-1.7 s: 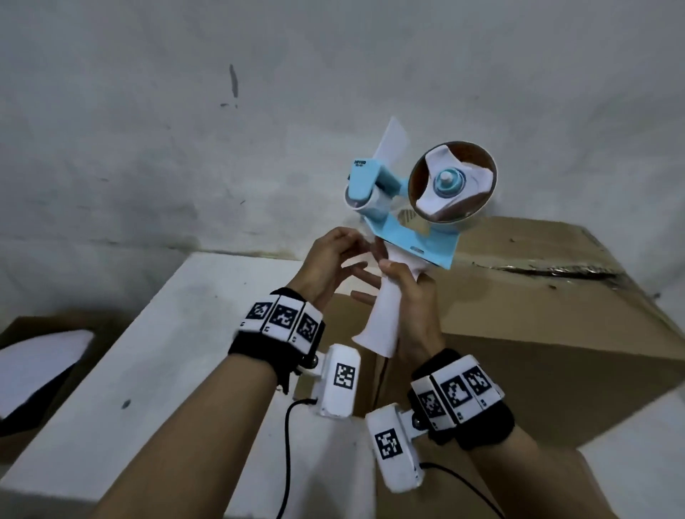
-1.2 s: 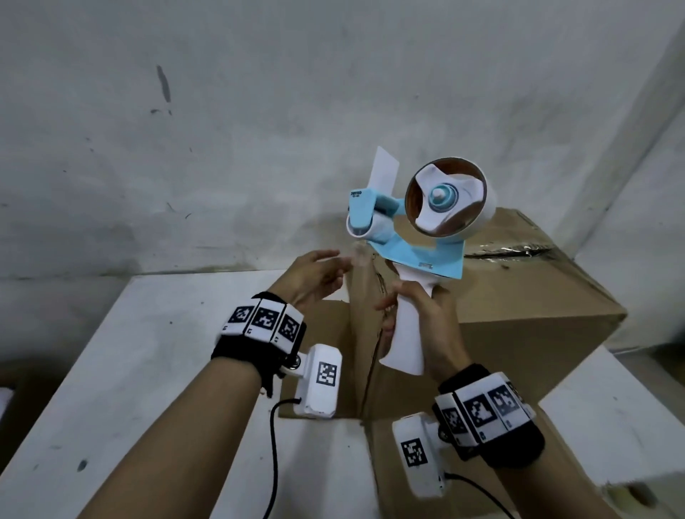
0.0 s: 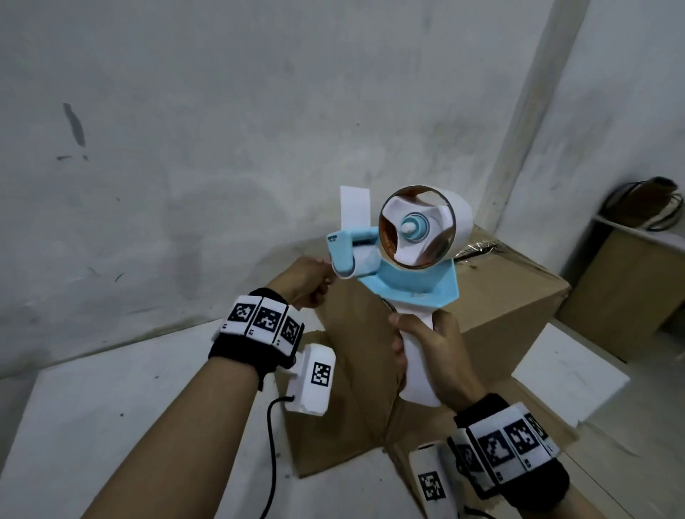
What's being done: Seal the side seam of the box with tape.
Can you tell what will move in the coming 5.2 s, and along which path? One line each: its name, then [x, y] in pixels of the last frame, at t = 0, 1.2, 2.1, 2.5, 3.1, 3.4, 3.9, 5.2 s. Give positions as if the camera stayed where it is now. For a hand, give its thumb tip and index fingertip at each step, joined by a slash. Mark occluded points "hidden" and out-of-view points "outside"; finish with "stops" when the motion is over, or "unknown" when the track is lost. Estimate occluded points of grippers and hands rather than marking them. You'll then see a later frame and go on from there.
blue and white tape dispenser: [405, 273] [431, 265] [381, 230] [381, 235] [382, 226] [454, 290] [457, 319] [545, 403]
left hand: [335, 270]/[337, 271] [341, 233]/[332, 233] [330, 235]/[328, 235] [319, 249]/[303, 236] [352, 241]/[345, 234] [360, 235]/[355, 232] [364, 262]/[351, 250] [404, 288]/[370, 249]
right hand: [387, 316]/[396, 328] [425, 313]/[429, 328] [377, 261]/[378, 264] [377, 267]/[380, 271] [380, 264]/[379, 268] [455, 342]/[457, 352] [457, 370]/[468, 380] [547, 475]/outside

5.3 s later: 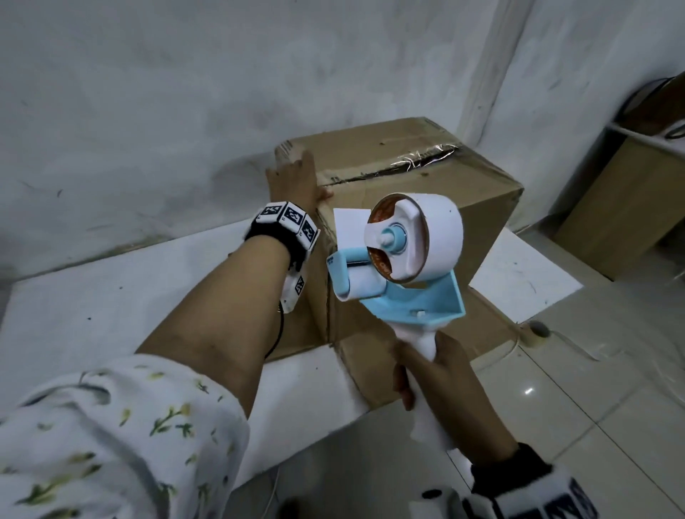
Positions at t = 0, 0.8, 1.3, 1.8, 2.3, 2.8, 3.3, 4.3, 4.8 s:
blue and white tape dispenser: [404, 287] [432, 298] [411, 329] [445, 308] [444, 316] [466, 259] [398, 172] stops
left hand: [330, 190]/[305, 159] [348, 221]/[319, 190] [359, 218]/[317, 185] [359, 236]/[348, 216] [329, 251]/[328, 246] [350, 224]/[334, 204] [330, 205]/[325, 197] [339, 181]/[310, 168] [317, 178]/[301, 165]
right hand: [386, 344]/[402, 379] [414, 359]/[435, 404] [400, 370]/[410, 393] [426, 361]/[433, 385] [426, 363]/[436, 385] [432, 301]/[435, 307] [380, 206]/[380, 212] [380, 208]/[382, 210] [381, 202]/[376, 207]

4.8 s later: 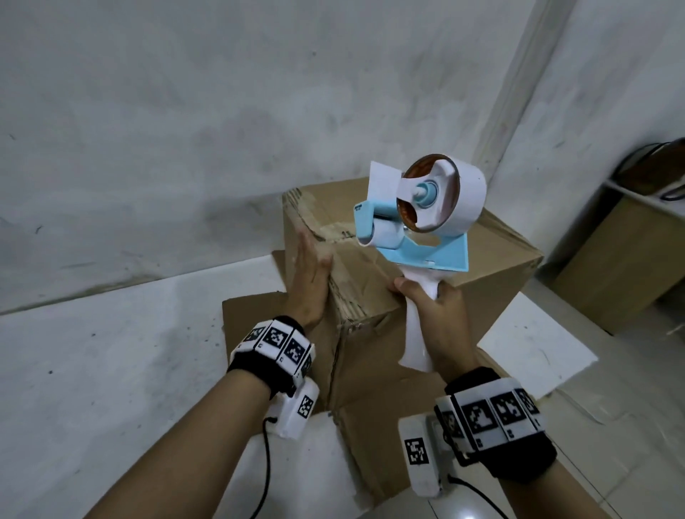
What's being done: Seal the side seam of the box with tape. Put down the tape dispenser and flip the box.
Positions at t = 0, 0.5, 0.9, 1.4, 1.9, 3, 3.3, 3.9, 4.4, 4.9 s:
blue and white tape dispenser: [420, 242] [396, 203] [391, 203] [392, 218] [390, 224] [400, 219] [402, 219] [243, 301] [117, 420] [133, 418]
left hand: [327, 243]/[309, 222] [318, 220]/[329, 213] [300, 194]/[298, 184] [284, 194]/[297, 194] [303, 242]/[295, 214] [317, 245]/[333, 236] [353, 333]/[362, 308] [204, 382]/[222, 362] outside [57, 518]/[16, 509]
right hand: [399, 279]/[392, 282] [373, 233]/[371, 238] [374, 233]/[376, 227] [373, 246]/[381, 236] [372, 249]/[375, 242] [381, 245]/[380, 244] [382, 252]/[387, 268] [237, 378]/[268, 331] [122, 462]/[147, 441] [178, 418]/[178, 401]

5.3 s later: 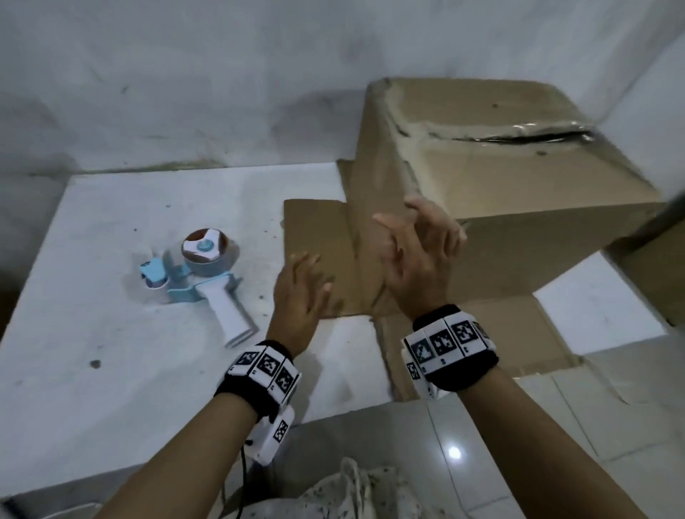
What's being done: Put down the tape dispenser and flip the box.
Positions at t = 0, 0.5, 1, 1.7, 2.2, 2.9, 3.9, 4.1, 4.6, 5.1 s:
brown cardboard box: [487, 209] [487, 209] [473, 209] [464, 211] [478, 225] [454, 167] [448, 130] [462, 137] [466, 190] [471, 194]
left hand: [337, 281]/[321, 254] [438, 230]/[391, 201] [416, 208]/[428, 179] [432, 251]/[406, 238] [493, 199]/[421, 179] [464, 138]/[420, 95] [460, 147]/[405, 118] [459, 178]/[423, 143] [473, 202]/[429, 175] [504, 243]/[461, 193]
right hand: [393, 229]/[386, 212] [564, 222]/[582, 187] [590, 210]/[634, 176] [579, 231]/[645, 193] [611, 214]/[684, 145] [581, 145]/[602, 101] [565, 159]/[587, 114] [594, 183]/[614, 139] [624, 201]/[658, 150] [628, 215]/[680, 165]

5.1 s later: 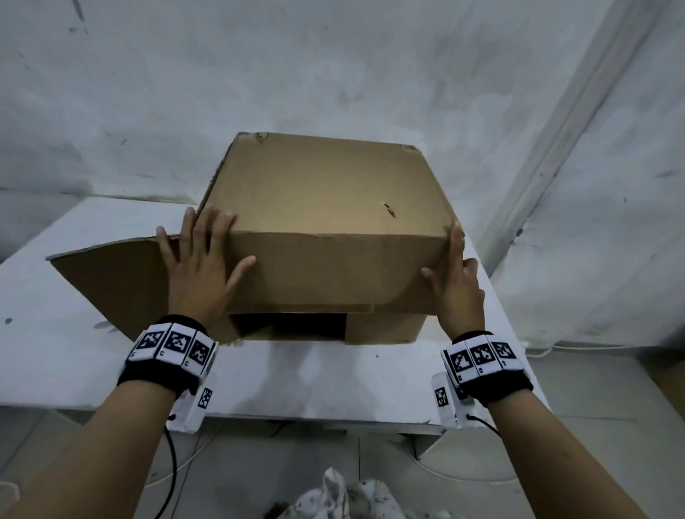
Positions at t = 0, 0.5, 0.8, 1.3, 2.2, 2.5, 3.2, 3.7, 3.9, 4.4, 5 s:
brown cardboard box: [321, 235] [329, 246] [329, 260] [318, 248] [319, 236] [318, 234] [315, 219] [321, 205] [316, 199] [313, 236] [314, 226]
left hand: [255, 258]/[232, 215] [303, 342]/[318, 283] [291, 323]/[298, 290] [284, 196]/[280, 139] [295, 221]/[297, 194] [298, 218]/[300, 193] [204, 230]/[151, 198] [196, 173]/[176, 161] [209, 201]/[185, 172] [203, 187]/[182, 179] [202, 227]/[190, 217]
right hand: [425, 264]/[458, 221] [435, 271]/[458, 229] [455, 301]/[446, 259] [468, 168]/[513, 137] [464, 287]/[440, 246] [426, 271]/[469, 231] [431, 246]/[446, 222] [443, 188]/[448, 175] [444, 175]/[449, 165] [431, 213]/[437, 184] [407, 226]/[432, 187]

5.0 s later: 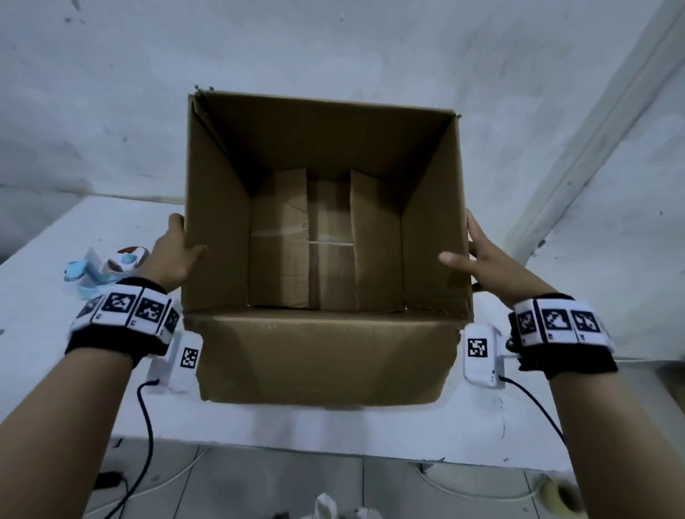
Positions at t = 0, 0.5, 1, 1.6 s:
brown cardboard box: [324, 246] [323, 243] [328, 225] [325, 203]
left hand: [201, 246]/[188, 233] [191, 251]/[189, 234] [244, 268]/[199, 221] [267, 220]/[226, 192]
right hand: [430, 251]/[458, 205] [415, 282]/[465, 215] [412, 288]/[461, 238] [389, 236]/[440, 199]

